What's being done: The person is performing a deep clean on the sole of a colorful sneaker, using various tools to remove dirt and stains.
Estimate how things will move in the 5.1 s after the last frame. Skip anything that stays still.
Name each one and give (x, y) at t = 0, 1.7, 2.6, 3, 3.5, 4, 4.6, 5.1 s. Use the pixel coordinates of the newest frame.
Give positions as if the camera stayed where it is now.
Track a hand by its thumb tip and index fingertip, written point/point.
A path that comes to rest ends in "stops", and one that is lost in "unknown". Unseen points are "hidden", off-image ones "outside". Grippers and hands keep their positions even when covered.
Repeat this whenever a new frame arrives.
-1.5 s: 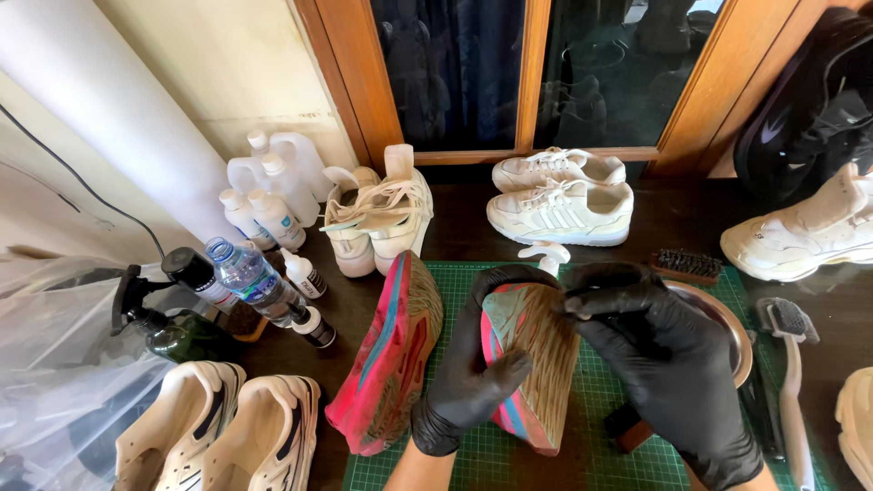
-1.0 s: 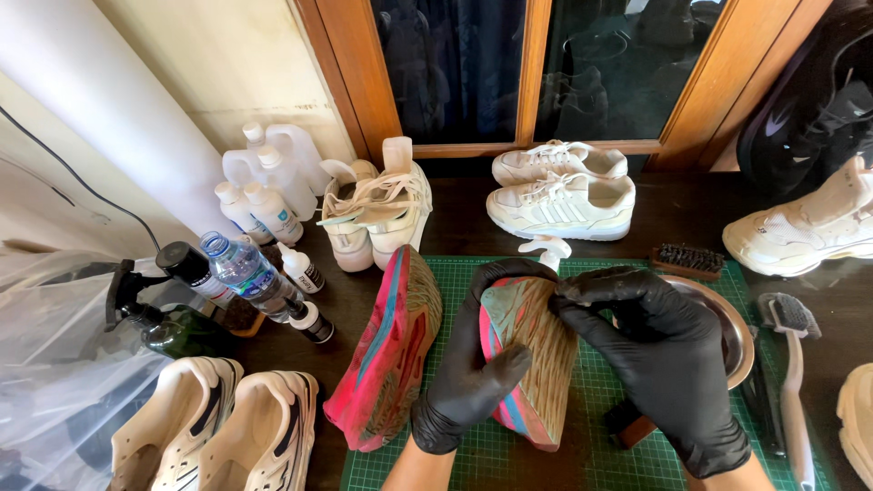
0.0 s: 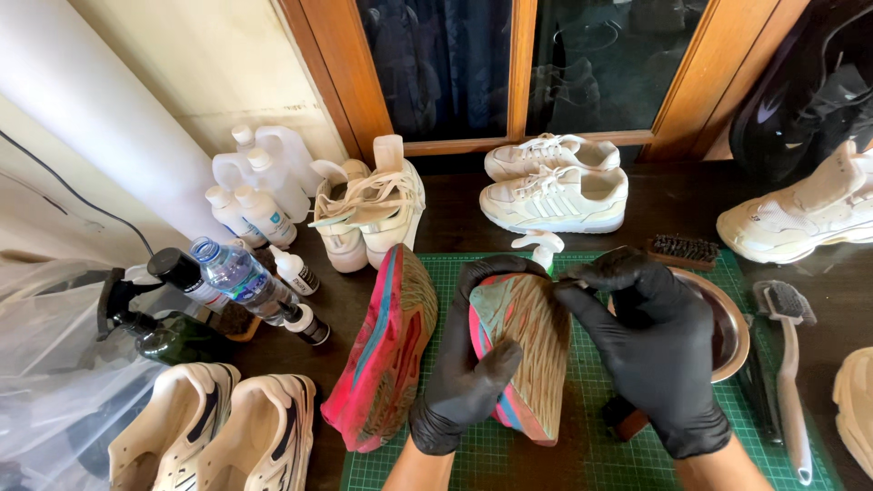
pink and teal sneaker: (521, 355) (505, 333) (502, 335) (506, 338) (510, 337) (509, 335) (505, 330) (496, 328)
small thin cleaning pick: (559, 282) (510, 346) (510, 346) (518, 334) (538, 328) (522, 347) (516, 333) (508, 337)
left hand: (519, 338)/(520, 270) (491, 307)/(452, 248) (486, 307)/(437, 254) (494, 307)/(449, 251) (487, 318)/(447, 259) (499, 309)/(466, 243) (493, 297)/(480, 234) (470, 305)/(455, 270)
right hand: (564, 296)/(584, 289) (518, 368)/(533, 356) (519, 365)/(528, 350) (525, 356)/(534, 341) (553, 344)/(548, 316) (546, 374)/(541, 366) (538, 355)/(526, 329) (531, 363)/(527, 361)

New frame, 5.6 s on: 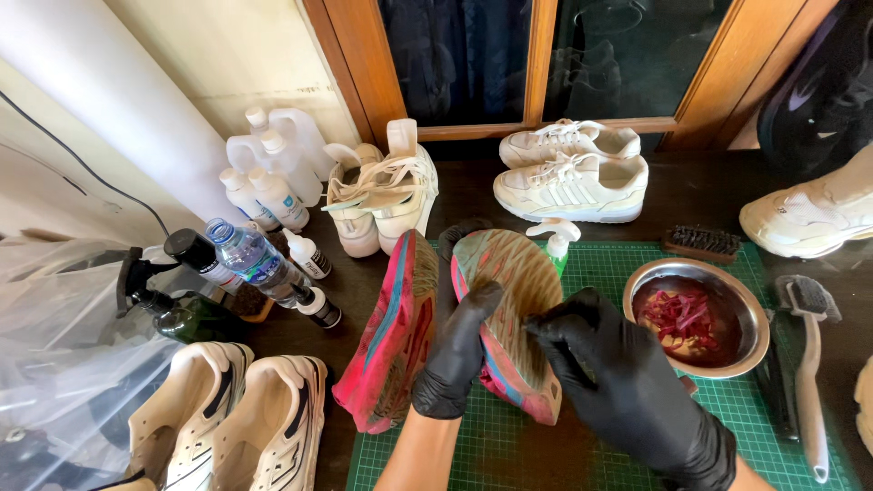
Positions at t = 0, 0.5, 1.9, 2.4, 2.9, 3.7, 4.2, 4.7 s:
pink and teal sneaker: (511, 321) (510, 318) (510, 320) (510, 320) (511, 319) (509, 319) (500, 319) (493, 320)
small thin cleaning pick: (525, 325) (525, 333) (532, 330) (533, 339) (537, 333) (546, 316) (579, 277) (567, 277)
left hand: (492, 293)/(461, 244) (489, 288)/(446, 236) (484, 288)/(443, 241) (491, 291)/(446, 238) (489, 290)/(443, 243) (482, 292)/(456, 252) (466, 322)/(458, 297) (445, 317)/(444, 296)
right hand: (546, 347)/(541, 342) (545, 354)/(535, 346) (550, 344)/(540, 330) (550, 356)/(548, 350) (553, 356)/(553, 359) (561, 322)/(559, 313) (597, 296)/(595, 273) (586, 303)/(575, 277)

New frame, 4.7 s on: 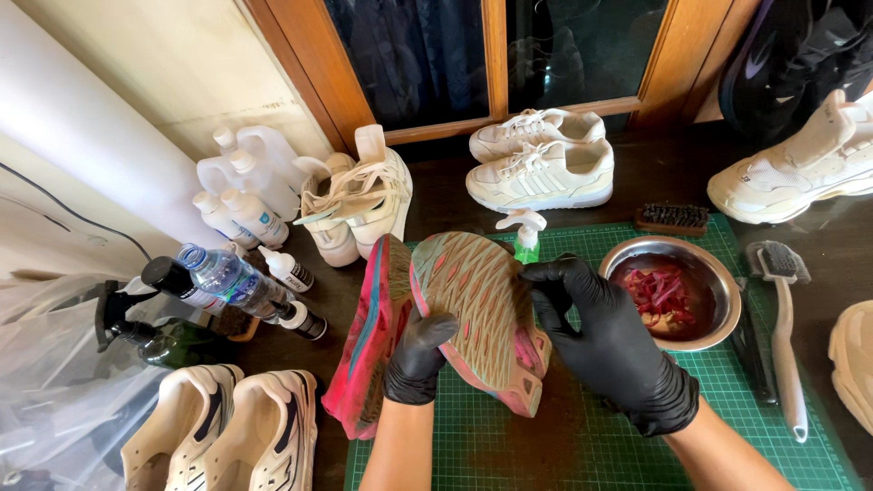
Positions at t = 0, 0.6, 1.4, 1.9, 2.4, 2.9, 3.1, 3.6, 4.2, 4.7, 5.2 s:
pink and teal sneaker: (479, 319) (488, 321) (484, 321) (493, 323) (494, 323) (491, 328) (496, 332) (489, 333) (441, 349) (445, 363) (465, 389)
small thin cleaning pick: (521, 276) (512, 280) (517, 278) (532, 262) (526, 264) (528, 267) (534, 271) (538, 313) (555, 337) (523, 380) (506, 341)
left hand: (431, 321)/(429, 299) (437, 302)/(454, 306) (439, 306)/(453, 305) (442, 302)/(459, 305) (453, 304)/(466, 311) (490, 332)/(460, 263) (468, 311)/(479, 305) (479, 342)/(488, 269) (437, 390)/(406, 319) (380, 328)/(378, 260) (424, 351)/(451, 299)
right hand: (542, 299)/(529, 275) (528, 298)/(519, 284) (525, 275)/(534, 285) (540, 270)/(543, 276) (536, 269)/(543, 276) (538, 278)/(541, 278) (547, 287)/(548, 283) (555, 321)/(547, 307) (568, 350)/(565, 335) (545, 393)/(532, 383) (528, 354)/(527, 324)

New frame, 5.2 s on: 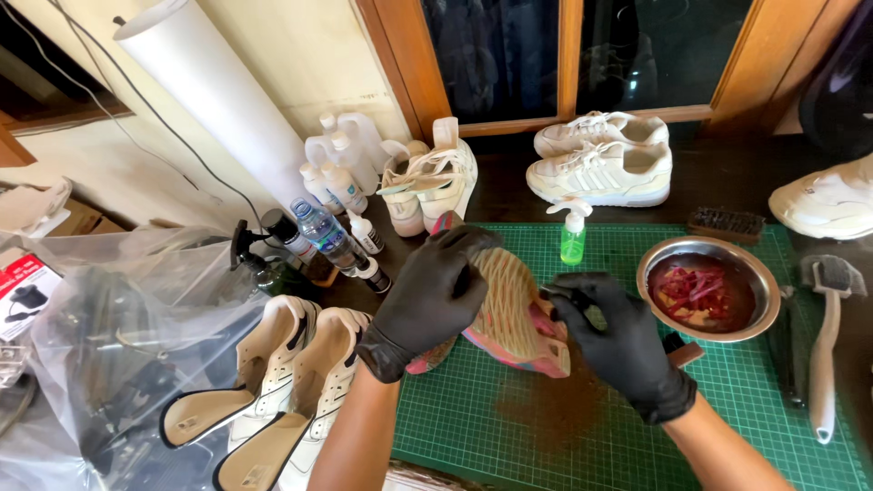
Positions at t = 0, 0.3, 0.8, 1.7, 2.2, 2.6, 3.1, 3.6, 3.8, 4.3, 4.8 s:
pink and teal sneaker: (505, 308) (505, 306) (507, 297) (507, 300) (513, 299) (511, 298) (517, 301) stops
small thin cleaning pick: (543, 291) (526, 269) (521, 283) (513, 289) (529, 266) (513, 296) (524, 281) (524, 277) (523, 275) (519, 283) (524, 261)
left hand: (478, 276)/(503, 243) (503, 369)/(500, 244) (497, 247)/(510, 230) (488, 248)/(502, 242) (482, 243)/(509, 237) (488, 243)/(512, 237) (494, 243)/(520, 237) (502, 245)/(530, 240) (500, 245)/(528, 239) (506, 242)/(535, 238) (492, 243)/(527, 236)
right hand: (560, 302)/(562, 278) (534, 272)/(533, 263) (524, 285)/(532, 283) (521, 290)/(530, 290) (528, 284)/(538, 285) (521, 293)/(531, 293) (523, 289)/(533, 288) (532, 280)/(542, 281) (532, 282)/(542, 283) (530, 282)/(541, 285) (538, 263)/(546, 269)

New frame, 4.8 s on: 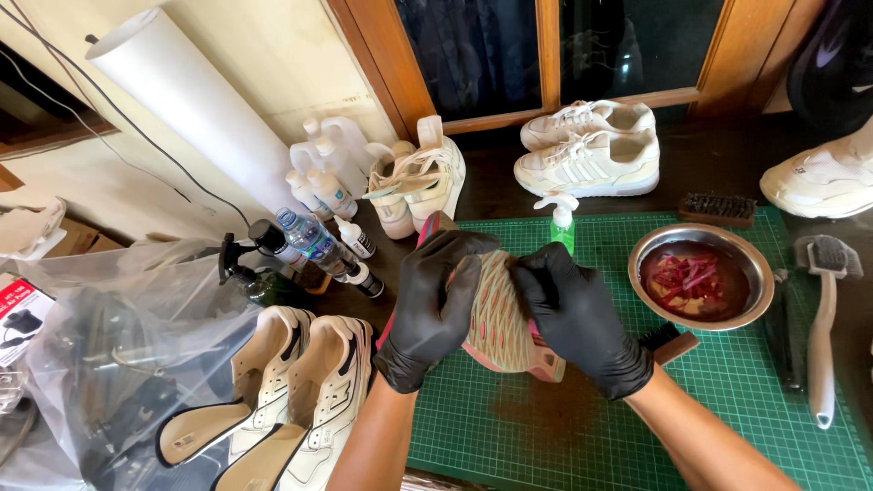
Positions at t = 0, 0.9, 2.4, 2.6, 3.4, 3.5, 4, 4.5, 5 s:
pink and teal sneaker: (496, 311) (494, 306) (495, 310) (492, 312) (488, 312) (481, 313) (478, 318) (488, 310) (488, 313)
small thin cleaning pick: (509, 265) (506, 308) (530, 281) (528, 284) (544, 268) (551, 266) (518, 294) (524, 290) (515, 311)
left hand: (467, 252)/(503, 242) (463, 246)/(495, 241) (465, 249)/(500, 243) (465, 253)/(496, 244) (445, 256)/(480, 251) (438, 256)/(469, 251) (450, 257)/(476, 248) (459, 254)/(485, 249) (458, 252)/(483, 249)
right hand: (523, 266)/(531, 272) (515, 308)/(523, 304) (539, 283)/(547, 289) (540, 285)/(548, 288) (550, 272)/(554, 271) (560, 272)/(562, 265) (526, 304)/(526, 292) (528, 299)/(532, 300) (527, 313)/(529, 312)

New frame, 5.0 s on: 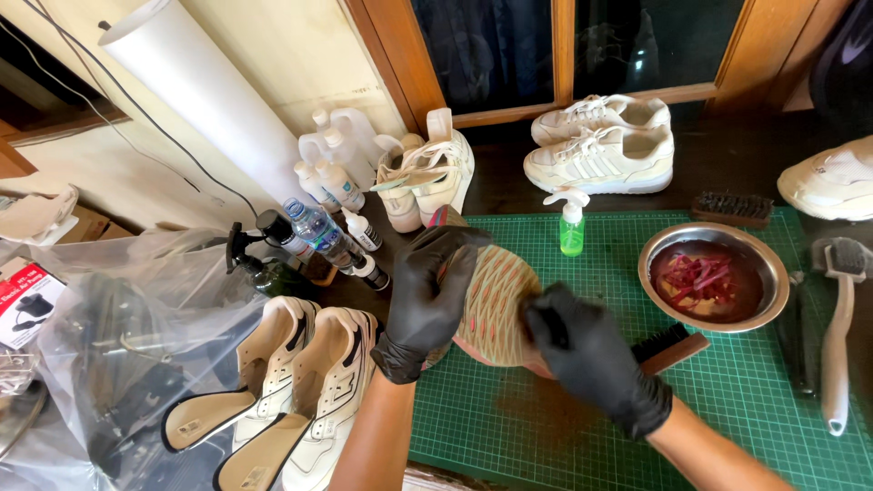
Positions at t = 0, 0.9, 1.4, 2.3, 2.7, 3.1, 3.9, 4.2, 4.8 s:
small thin cleaning pick: (522, 304) (518, 311) (512, 319) (519, 305) (515, 319) (509, 341) (511, 327) (517, 322) (513, 340)
left hand: (468, 242)/(493, 240) (465, 236)/(495, 235) (473, 240)/(493, 235) (472, 237)/(496, 237) (476, 236)/(497, 243) (475, 229)/(501, 234) (479, 225)/(503, 228) (475, 227)/(500, 231) (469, 228)/(496, 230)
right hand: (535, 307)/(537, 306) (524, 309)/(527, 308) (520, 325)/(520, 315) (525, 317)/(529, 311) (518, 337)/(518, 328) (521, 352)/(526, 342) (521, 342)/(523, 330) (522, 329)/(528, 321) (522, 348)/(521, 332)

